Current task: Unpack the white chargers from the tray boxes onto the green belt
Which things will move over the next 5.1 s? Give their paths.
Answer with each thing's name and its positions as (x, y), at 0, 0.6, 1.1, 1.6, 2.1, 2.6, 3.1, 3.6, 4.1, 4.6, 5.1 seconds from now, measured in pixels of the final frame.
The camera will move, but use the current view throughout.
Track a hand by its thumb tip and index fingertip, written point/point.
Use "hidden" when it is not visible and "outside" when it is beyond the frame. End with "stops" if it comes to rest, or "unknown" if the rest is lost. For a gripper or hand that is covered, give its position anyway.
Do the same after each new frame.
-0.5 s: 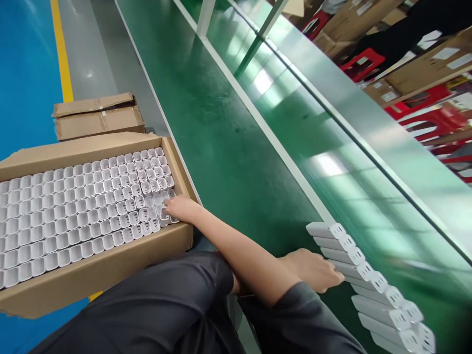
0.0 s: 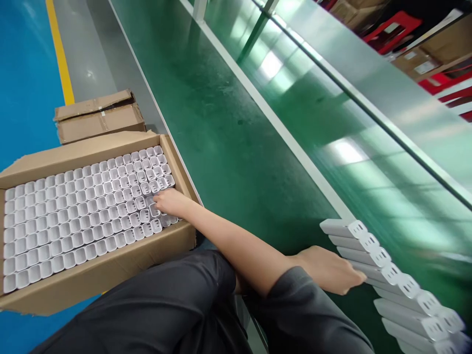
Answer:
three white charger shells: (359, 256) (359, 256) (359, 256) (359, 256) (375, 236) (360, 236) (334, 277) (333, 282) (335, 289) (341, 292) (332, 288)
white charger shell: (352, 242) (352, 242) (352, 242) (352, 242) (375, 229) (369, 245) (362, 263) (355, 283) (363, 294) (386, 306) outside
right hand: (161, 206)/(163, 210) (162, 198)/(146, 196) (164, 212)/(153, 200) (163, 210)/(156, 208) outside (458, 353)/(448, 327) (375, 328)/(421, 309) (363, 321)/(438, 315) (358, 319)/(408, 307) (359, 312)/(424, 315) outside

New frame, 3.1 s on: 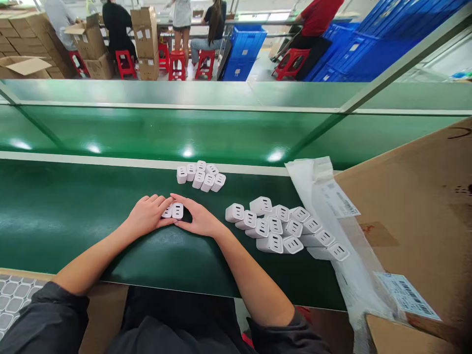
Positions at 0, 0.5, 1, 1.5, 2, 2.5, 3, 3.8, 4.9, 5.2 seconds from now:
three white charger shells: (168, 210) (168, 214) (172, 216) (171, 216) (173, 216) (177, 216) (178, 220) (175, 221) (171, 209) (177, 209)
white charger shell: (156, 197) (158, 211) (160, 213) (160, 212) (196, 195) (219, 205) stops
left hand: (176, 220)/(171, 202) (152, 225)/(164, 200) (155, 231)/(169, 204) (148, 229)/(166, 199) (149, 228)/(166, 199) (168, 227)/(178, 198) (171, 224)/(180, 201) (173, 230)/(180, 203) (166, 191)/(175, 198) (152, 241)/(155, 221)
right hand: (176, 221)/(170, 196) (174, 223)/(171, 193) (173, 224)/(169, 200) (163, 225)/(163, 202) (195, 201)/(202, 180) (200, 209)/(195, 195) (185, 224)/(176, 204) (183, 228)/(176, 207) (173, 219)/(171, 207) (173, 220)/(167, 208)

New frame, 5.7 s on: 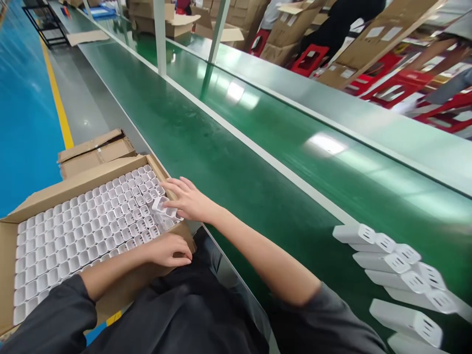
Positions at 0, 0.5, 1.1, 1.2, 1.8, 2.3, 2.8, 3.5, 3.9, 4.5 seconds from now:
three white charger shells: (165, 208) (149, 202) hidden hidden hidden hidden hidden hidden hidden hidden
three white charger shells: (404, 280) (404, 280) (404, 280) (404, 280) (408, 274) (332, 241) (330, 246) (343, 255) (343, 261) (330, 268)
four white charger shells: (380, 246) (380, 246) (380, 246) (380, 246) (402, 238) (314, 210) (317, 218) (316, 214) (326, 218) (339, 223)
left hand: (189, 262)/(188, 262) (189, 260)/(193, 260) (194, 252)/(198, 254) (210, 249)/(216, 250) (426, 298)/outside (357, 264)/(403, 262) (333, 249)/(371, 233) (351, 263)/(378, 254) (350, 273)/(381, 268) (351, 271)/(372, 276)
right hand: (179, 209)/(166, 206) (156, 202)/(156, 206) (269, 232)/(254, 224) (295, 251)/(278, 240) (306, 268)/(291, 257) (346, 275)/(328, 262) (355, 268)/(382, 254) (396, 288)/(402, 271) (391, 299)/(393, 265) (394, 314)/(386, 269)

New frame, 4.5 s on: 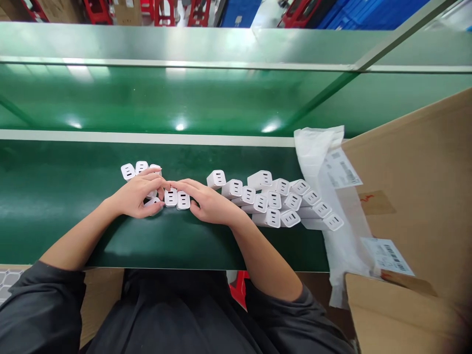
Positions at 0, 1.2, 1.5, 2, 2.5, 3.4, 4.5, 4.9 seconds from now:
three white charger shells: (170, 199) (169, 216) (169, 214) (165, 214) (169, 213) (176, 215) (45, 309) (29, 311)
four white charger shells: (142, 171) (150, 174) (150, 174) (151, 178) (151, 177) (145, 180) stops
left hand: (161, 201)/(167, 195) (154, 182)/(157, 180) (152, 180)/(158, 179) (144, 168)/(153, 168) (151, 178)/(158, 175) (189, 231)/(184, 201) outside outside
right hand: (195, 200)/(167, 184) (170, 223)/(156, 202) (168, 228)/(159, 203) (162, 236)/(156, 220) (164, 229)/(156, 222) (192, 173)/(181, 176) (68, 285)/(50, 296) (47, 303)/(52, 304)

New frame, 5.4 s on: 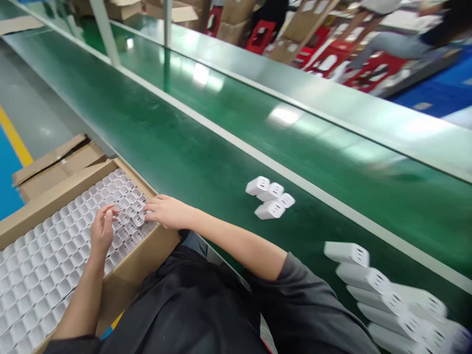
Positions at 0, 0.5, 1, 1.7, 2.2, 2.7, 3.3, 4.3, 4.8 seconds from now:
four white charger shells: (271, 197) (271, 197) (283, 199) (277, 213) (276, 219) (277, 220) (270, 218) (276, 218) (277, 218)
left hand: (109, 212)/(114, 207) (242, 195)/(260, 177) (285, 204)/(299, 187) (288, 223)/(290, 210) (289, 229)/(289, 214) (282, 234)/(299, 208) (264, 222)/(277, 206) (282, 227)/(290, 212) (282, 229)/(289, 211)
right hand: (153, 218)/(147, 219) (270, 217)/(277, 199) (301, 225)/(315, 203) (299, 232)/(305, 213) (295, 242)/(303, 218) (295, 238)/(309, 222) (295, 233)/(298, 225) (290, 232)/(309, 216) (297, 231)/(311, 216)

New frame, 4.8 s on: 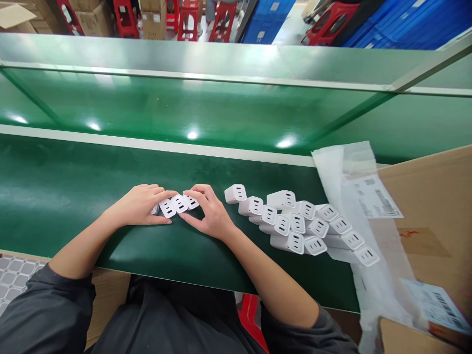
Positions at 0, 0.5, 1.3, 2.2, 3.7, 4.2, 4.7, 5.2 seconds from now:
four white charger shells: (174, 205) (173, 207) (177, 211) (179, 218) (168, 223) (173, 216) stops
left hand: (171, 219)/(176, 195) (178, 229)/(181, 184) (148, 207)/(173, 184) (162, 221)/(185, 183) (166, 231)/(166, 215) (152, 223)/(171, 194) (159, 227)/(173, 205) (171, 234)/(180, 204)
right hand: (183, 212)/(183, 195) (182, 225)/(179, 190) (186, 236)/(177, 188) (193, 245)/(175, 196) (166, 252)/(167, 233) (174, 232)/(171, 213) (177, 226)/(172, 208) (190, 227)/(181, 200)

